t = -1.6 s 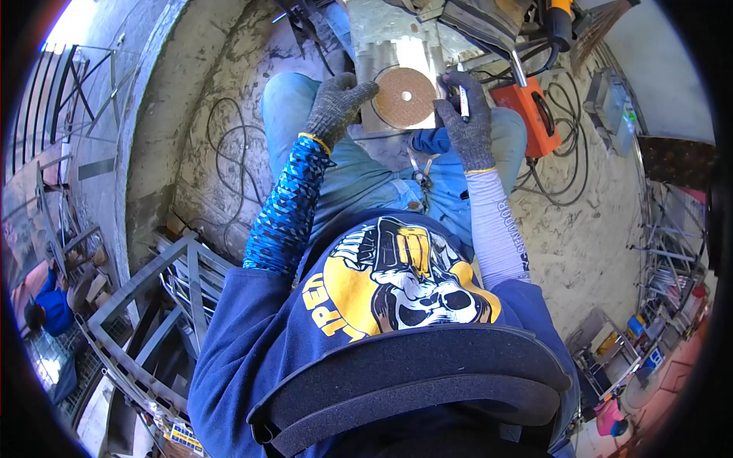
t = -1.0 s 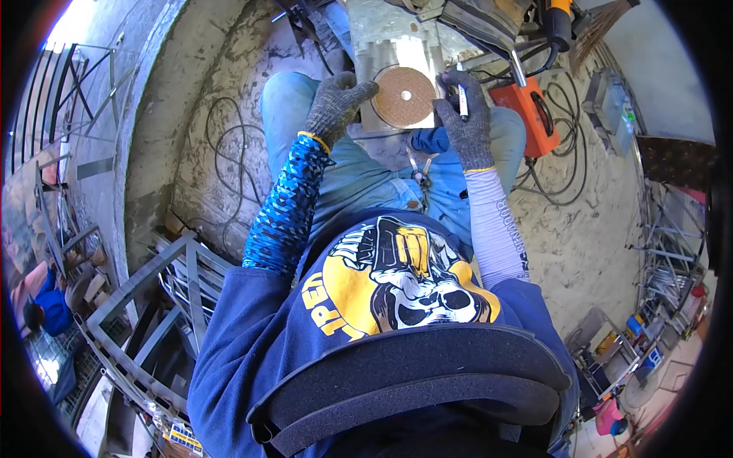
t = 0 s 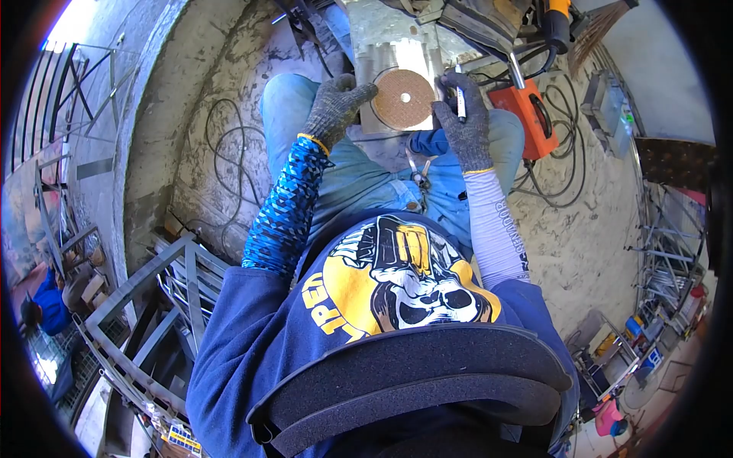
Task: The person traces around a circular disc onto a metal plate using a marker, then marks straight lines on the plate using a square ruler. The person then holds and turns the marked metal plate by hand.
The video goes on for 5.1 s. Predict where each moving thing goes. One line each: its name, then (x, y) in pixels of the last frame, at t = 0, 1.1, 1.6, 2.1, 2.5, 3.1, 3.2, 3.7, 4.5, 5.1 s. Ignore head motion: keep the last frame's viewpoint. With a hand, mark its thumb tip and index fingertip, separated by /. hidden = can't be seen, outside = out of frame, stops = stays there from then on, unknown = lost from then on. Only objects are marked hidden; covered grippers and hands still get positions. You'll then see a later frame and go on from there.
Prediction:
left hand: (373, 88)/(369, 89) (386, 92)/(379, 91) stops

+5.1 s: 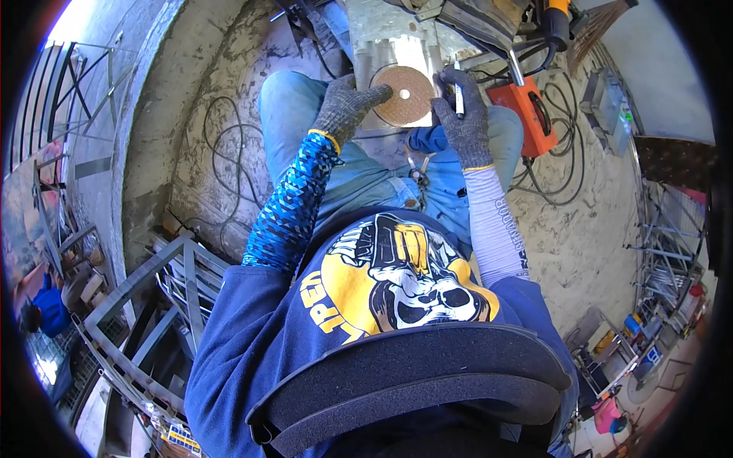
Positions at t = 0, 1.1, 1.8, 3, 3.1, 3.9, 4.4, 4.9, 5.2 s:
white marker pen: (458, 94) (457, 94) (457, 93) (461, 95) (444, 96) (430, 91) (427, 90) (423, 86) (419, 86)
right hand: (435, 102)/(447, 77) (437, 101)/(446, 76) (433, 102)/(445, 76) (447, 92)/(445, 82) (434, 93)/(433, 86) (418, 93)/(417, 85) (412, 93)/(414, 87) (412, 90)/(416, 83) (402, 86)/(406, 79)

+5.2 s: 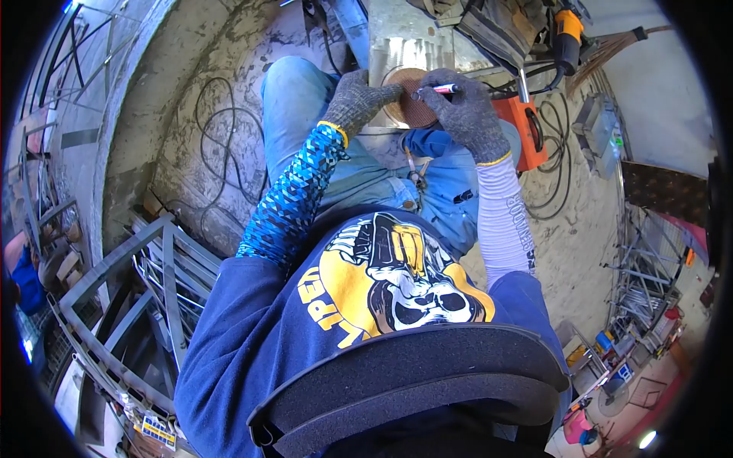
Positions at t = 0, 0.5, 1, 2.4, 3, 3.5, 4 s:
brown abrasive disc: (412, 96) (412, 96) (412, 97) (378, 72) (382, 33) (395, 30) (395, 30)
white marker pen: (436, 90) (437, 88) (442, 89) (502, 154) (506, 153) (506, 152) (523, 154)
left hand: (404, 91)/(385, 84) (400, 91)/(386, 82) (401, 93)/(384, 84) (361, 64)/(355, 69) (361, 21)/(357, 25) (350, 20)/(338, 20) (232, 8)/outside
right hand: (421, 89)/(423, 82) (424, 90)/(427, 84) (429, 86)/(429, 81) (491, 151)/(499, 141) (499, 148)/(505, 138) (496, 146)/(504, 138) (503, 147)/(512, 134)

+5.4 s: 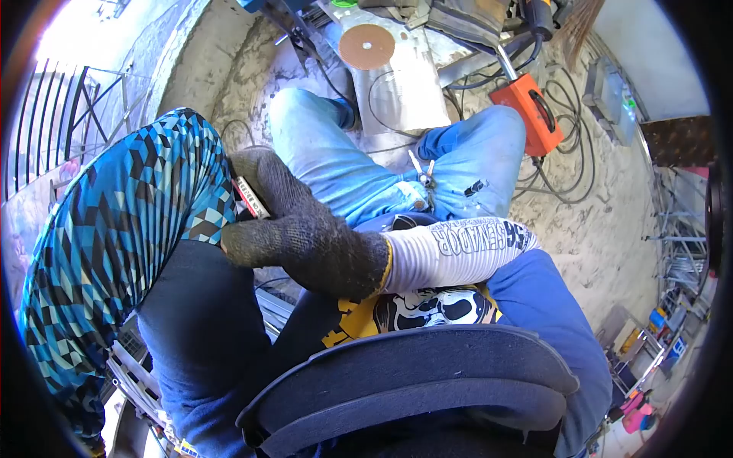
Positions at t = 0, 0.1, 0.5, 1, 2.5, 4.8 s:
white marker pen: (249, 196) (241, 170) (269, 176) (466, 123) (540, 111) hidden
gray and tan leather welding glove: (470, 15) (470, 15) (470, 15) (470, 15) (493, 5) (430, 20)
left hand: (181, 198)/(178, 182) (182, 200)/(178, 183) (151, 183)/(143, 160) (360, 138)/(345, 106) outside unknown
right hand: (232, 245)/(209, 195) (233, 233)/(212, 190) (267, 227)/(256, 147) (450, 139)/(458, 118) (530, 102)/(536, 101) unknown

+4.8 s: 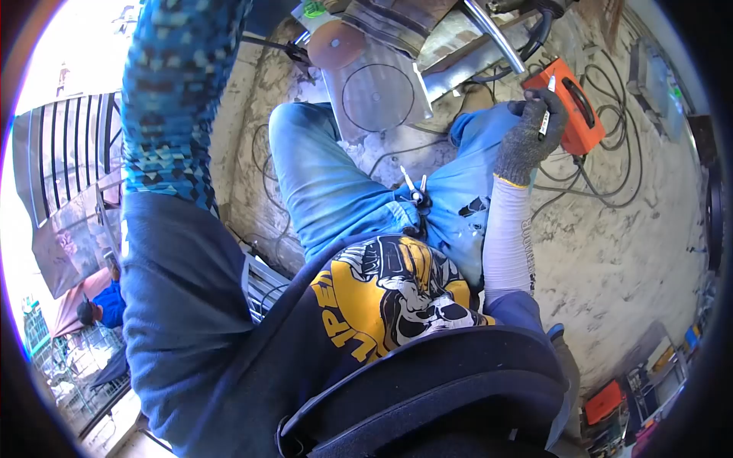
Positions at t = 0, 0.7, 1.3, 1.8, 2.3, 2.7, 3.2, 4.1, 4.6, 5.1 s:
brown abrasive disc: (336, 45) (336, 45) (336, 45) (336, 45) (336, 45) (336, 45) (332, 47) (232, 83) outside hidden
white marker pen: hidden (376, 184) (384, 152) (424, 118) (409, 157) (410, 157) (415, 174) (442, 165) (439, 161) (434, 148)
metal try square ruler: hidden (306, 124) (349, 87) (238, 119) (358, 202) (378, 183) (381, 197) (403, 184) (398, 178) (397, 167)

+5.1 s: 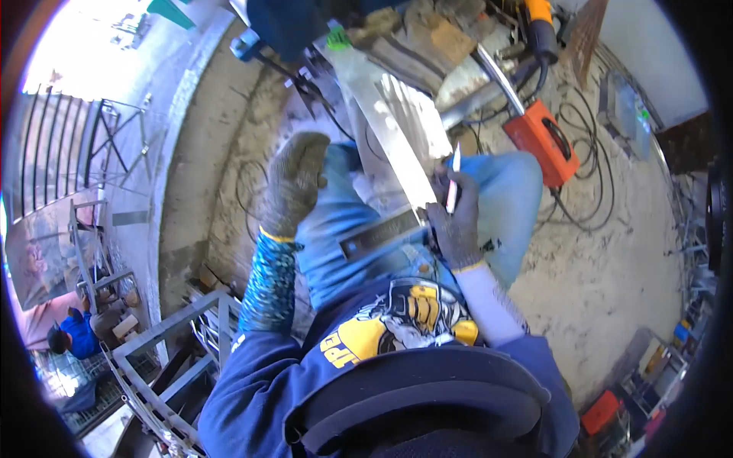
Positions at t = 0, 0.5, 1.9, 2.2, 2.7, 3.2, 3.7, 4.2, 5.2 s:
white marker pen: (454, 182) (439, 182) (423, 137) (424, 134) (423, 135) (424, 137) (425, 129) stops
metal try square ruler: (418, 200) (398, 183) (382, 170) stops
left hand: (310, 140)/(314, 131) (384, 240)/(387, 230) (382, 194)/(370, 173) (382, 192)/(368, 172) (380, 196)/(374, 176) (367, 192)/(371, 176) (386, 196)/(369, 173) (384, 195)/(369, 173) (379, 195)/(370, 176)
right hand: (434, 203)/(449, 177) (411, 188)/(438, 165) (410, 162)/(407, 128) stops

